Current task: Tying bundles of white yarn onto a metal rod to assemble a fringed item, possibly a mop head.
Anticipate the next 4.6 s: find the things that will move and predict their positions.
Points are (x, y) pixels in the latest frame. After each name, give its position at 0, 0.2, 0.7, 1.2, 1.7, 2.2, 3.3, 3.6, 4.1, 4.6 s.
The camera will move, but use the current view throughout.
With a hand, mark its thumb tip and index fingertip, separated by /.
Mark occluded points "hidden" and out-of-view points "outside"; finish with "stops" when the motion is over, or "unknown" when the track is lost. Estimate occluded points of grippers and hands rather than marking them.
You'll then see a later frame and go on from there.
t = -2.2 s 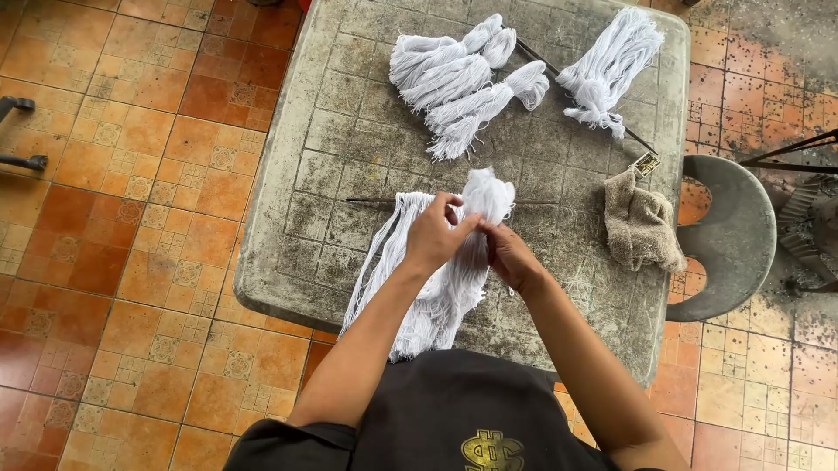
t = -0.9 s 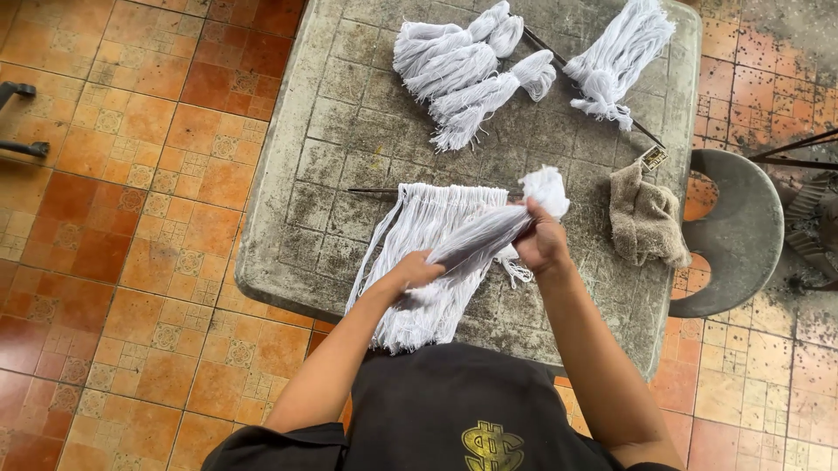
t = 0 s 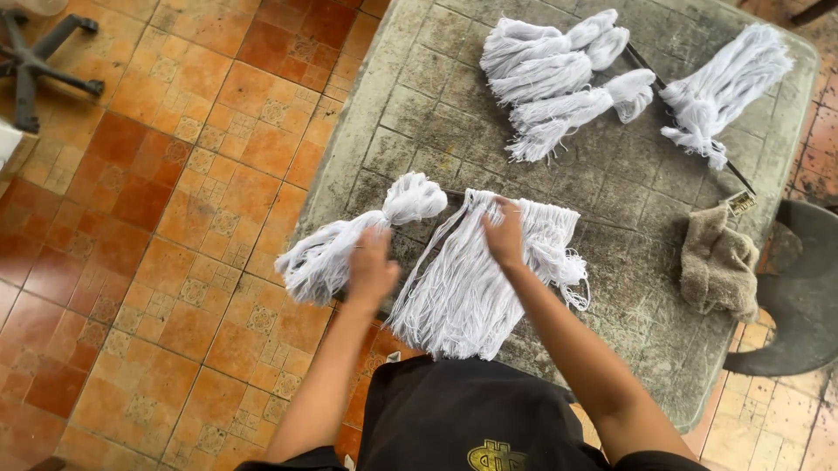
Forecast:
metal rod with white yarn fringe: (482, 268) (482, 268) (482, 268) (482, 268) (482, 268) (519, 269) (733, 288) (792, 375) (613, 375) (565, 354)
small tangle of white yarn: (566, 272) (547, 252) (561, 266) (563, 256) (525, 252) (520, 256) (562, 328) stops
left hand: (392, 265)/(388, 232) (490, 262)/(499, 245) (581, 231)/(576, 236) (578, 250)/(579, 247) (532, 256)/(534, 246) (518, 257)/(524, 246) (658, 257)/(673, 235) (675, 352)/(716, 347) (614, 302)/(616, 298) (545, 287)/(556, 280)
right hand: (482, 219)/(491, 201) (557, 250)/(573, 229) (569, 281)/(570, 275) (593, 253)/(583, 239) (584, 233)/(594, 206) (616, 279)/(614, 277) outside (721, 348)/(793, 309) (624, 392)/(633, 376) (595, 360)/(635, 366)

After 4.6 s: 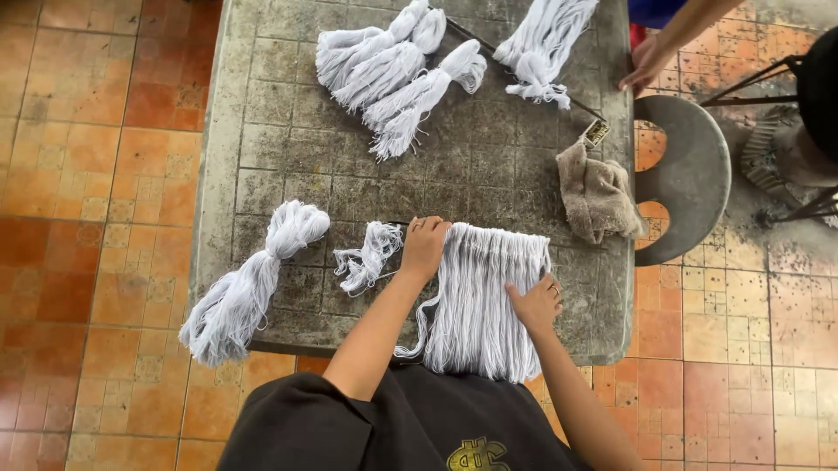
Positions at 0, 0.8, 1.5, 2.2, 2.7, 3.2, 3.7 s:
small tangle of white yarn: (367, 255) (349, 296) (360, 303) (332, 332) (369, 297) (341, 303) (304, 345)
left hand: (439, 235)/(446, 226) (351, 299)/(365, 278) (337, 268)/(345, 253) (348, 275)/(362, 280) (357, 287)/(360, 286) (317, 274)/(322, 273) (331, 293)/(339, 289)
right hand: (508, 285)/(548, 278) (393, 265)/(395, 265) (402, 310)/(405, 294) (372, 285)/(369, 278) (398, 308)/(402, 296) (380, 319)/(382, 308) (326, 302)/(329, 281)

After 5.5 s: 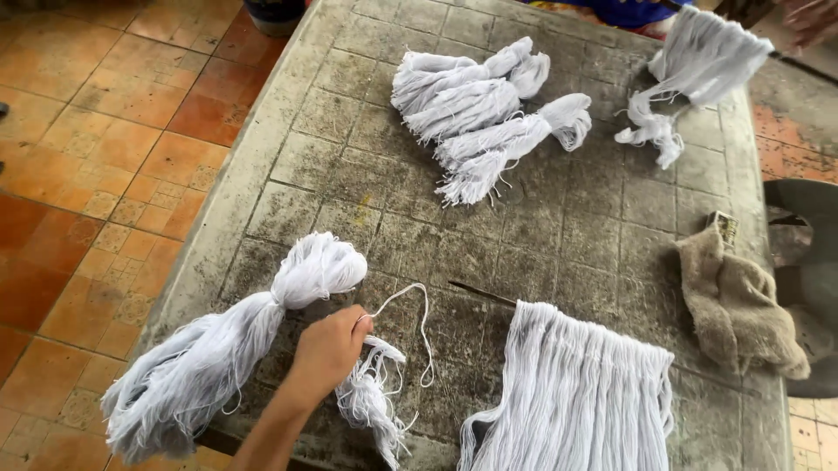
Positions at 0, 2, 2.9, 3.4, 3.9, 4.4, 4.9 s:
metal rod with white yarn fringe: (576, 386) (572, 450) (521, 374) (508, 386) stops
small tangle of white yarn: (371, 396) (371, 396) (371, 396) (359, 355) (325, 319) stops
single white yarn strand: (422, 301) (410, 313) (410, 313) (388, 317) (391, 318) (469, 311) (420, 357)
left hand: (374, 323)/(363, 334) (556, 441)/(566, 407) (401, 359)/(389, 330) (356, 369)/(370, 329) (343, 339)/(343, 305) (373, 340)/(381, 341) (432, 357)/(438, 359)

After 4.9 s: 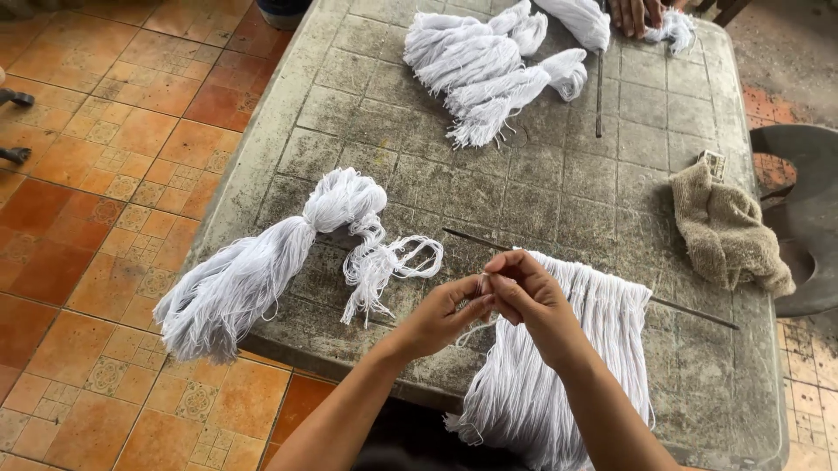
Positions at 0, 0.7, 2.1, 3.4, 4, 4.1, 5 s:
single white yarn strand: (482, 301) (500, 282) (477, 274) (498, 299) (502, 306) stops
left hand: (495, 302)/(500, 306) (483, 280)/(483, 312) (437, 264)/(430, 288) (510, 302)/(516, 302) (515, 314)/(518, 316) (515, 317)/(510, 311) (511, 316)/(503, 312)
right hand: (498, 277)/(490, 268) (535, 281)/(530, 273) (537, 271)/(525, 273) (508, 318)/(501, 325) (512, 297)/(501, 296) stops

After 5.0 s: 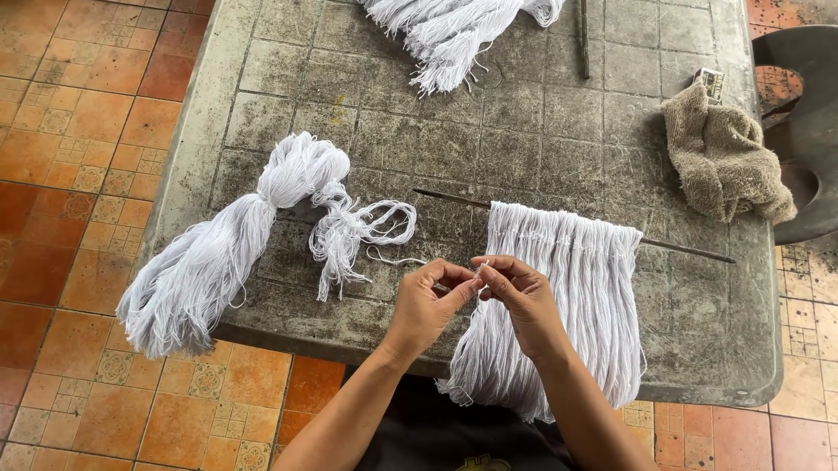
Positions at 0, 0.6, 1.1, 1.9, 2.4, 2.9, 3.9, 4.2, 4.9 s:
single white yarn strand: (478, 277) (471, 280) (466, 277) (465, 279) (464, 281) (465, 284) (558, 250) (563, 255) (539, 317)
left hand: (484, 284)/(476, 280) (467, 277)/(466, 282) (468, 283)/(464, 291) (469, 285)/(466, 295) (467, 284)/(465, 294) (466, 279)/(465, 290) (406, 234)/(421, 239) (434, 226)/(439, 230) (501, 214)/(498, 214)
right hand: (483, 268)/(476, 262) (479, 270)/(471, 268) (472, 274)/(464, 268) (473, 277)/(461, 270) (471, 279)/(460, 272) (476, 269)/(469, 268) (784, 243)/(782, 251) (719, 281)/(719, 285) (548, 288)/(549, 257)

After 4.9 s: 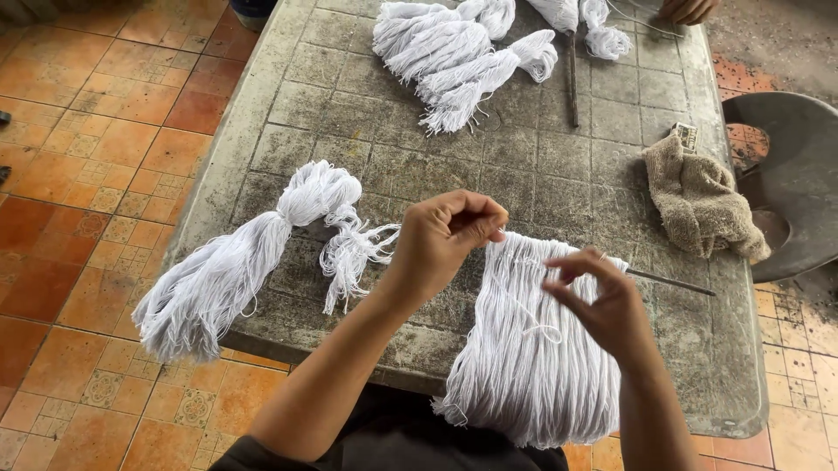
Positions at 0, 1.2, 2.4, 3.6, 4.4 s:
single white yarn strand: (530, 307) (488, 280) (505, 265) (480, 270) (470, 265)
left hand: (499, 218)/(497, 219) (509, 258)/(514, 256) (502, 266)/(508, 249) (471, 249)/(470, 248) (458, 248)/(458, 240)
right hand: (540, 295)/(541, 268) (511, 267)/(515, 268) (513, 260)/(503, 273) (494, 261)/(489, 274) (485, 266)/(481, 268)

